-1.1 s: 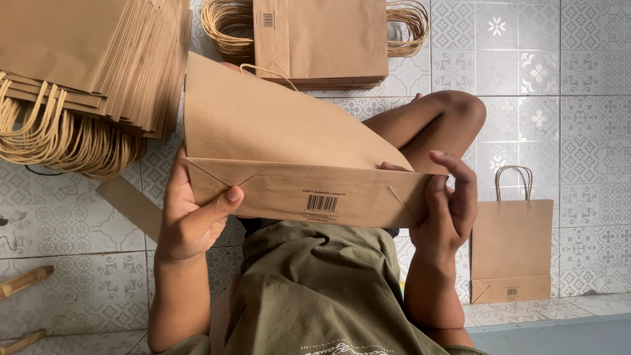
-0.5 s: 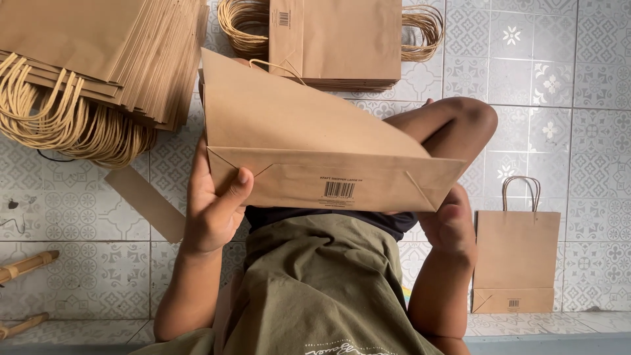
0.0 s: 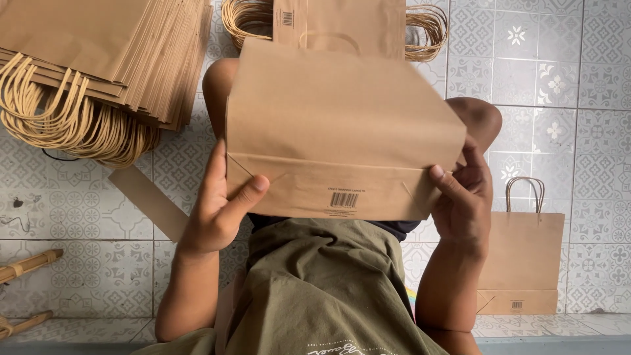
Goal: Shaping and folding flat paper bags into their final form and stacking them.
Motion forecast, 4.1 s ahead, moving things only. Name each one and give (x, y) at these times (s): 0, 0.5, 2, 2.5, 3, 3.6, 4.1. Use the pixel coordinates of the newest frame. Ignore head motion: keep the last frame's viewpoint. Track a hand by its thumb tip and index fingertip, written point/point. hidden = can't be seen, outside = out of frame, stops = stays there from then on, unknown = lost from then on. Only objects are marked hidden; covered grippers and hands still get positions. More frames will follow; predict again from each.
brown paper bag with twisted handles: (335, 133) (358, 127) (345, 163) (347, 169) (352, 179) (338, 170) (323, 154)
left hand: (265, 184)/(245, 119) (274, 196)/(275, 192) (283, 207)/(291, 191) (289, 212)/(300, 190) (288, 221)/(303, 192) (262, 205)/(266, 169) (242, 176)/(242, 173)
right hand: (441, 168)/(450, 133) (422, 173)/(435, 147) (400, 182)/(466, 142) (323, 233)/(348, 171) (326, 229)/(341, 187) (461, 207)/(455, 198) (401, 208)/(402, 188)

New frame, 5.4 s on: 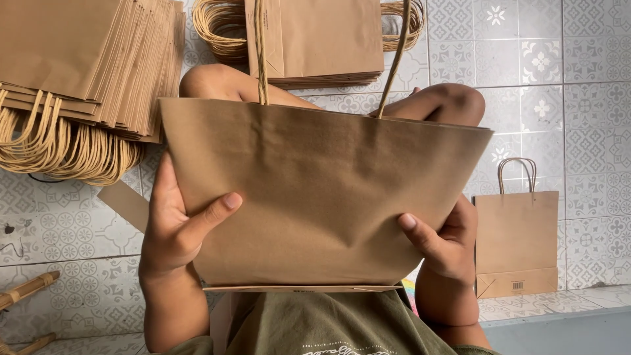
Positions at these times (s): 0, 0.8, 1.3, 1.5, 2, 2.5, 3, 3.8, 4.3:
brown paper bag with twisted handles: (317, 192) (302, 199) (310, 170) (374, 112) (347, 104) (298, 128) (301, 128) (290, 162) (305, 143)
left hand: (242, 205)/(212, 143) (221, 217)/(188, 156) (231, 189)/(175, 119) (282, 169)/(212, 102) (287, 159)/(284, 188) (225, 125)/(228, 105) (226, 118)/(220, 110) (279, 200)/(285, 133) (258, 198)/(286, 159)
right hand: (402, 223)/(413, 208) (463, 175)/(444, 193) (397, 212)/(402, 190) (415, 185)/(420, 177) (309, 222)/(309, 155) (389, 153)/(418, 95) (401, 153)/(419, 99) (335, 206)/(332, 196) (317, 267)/(314, 197)

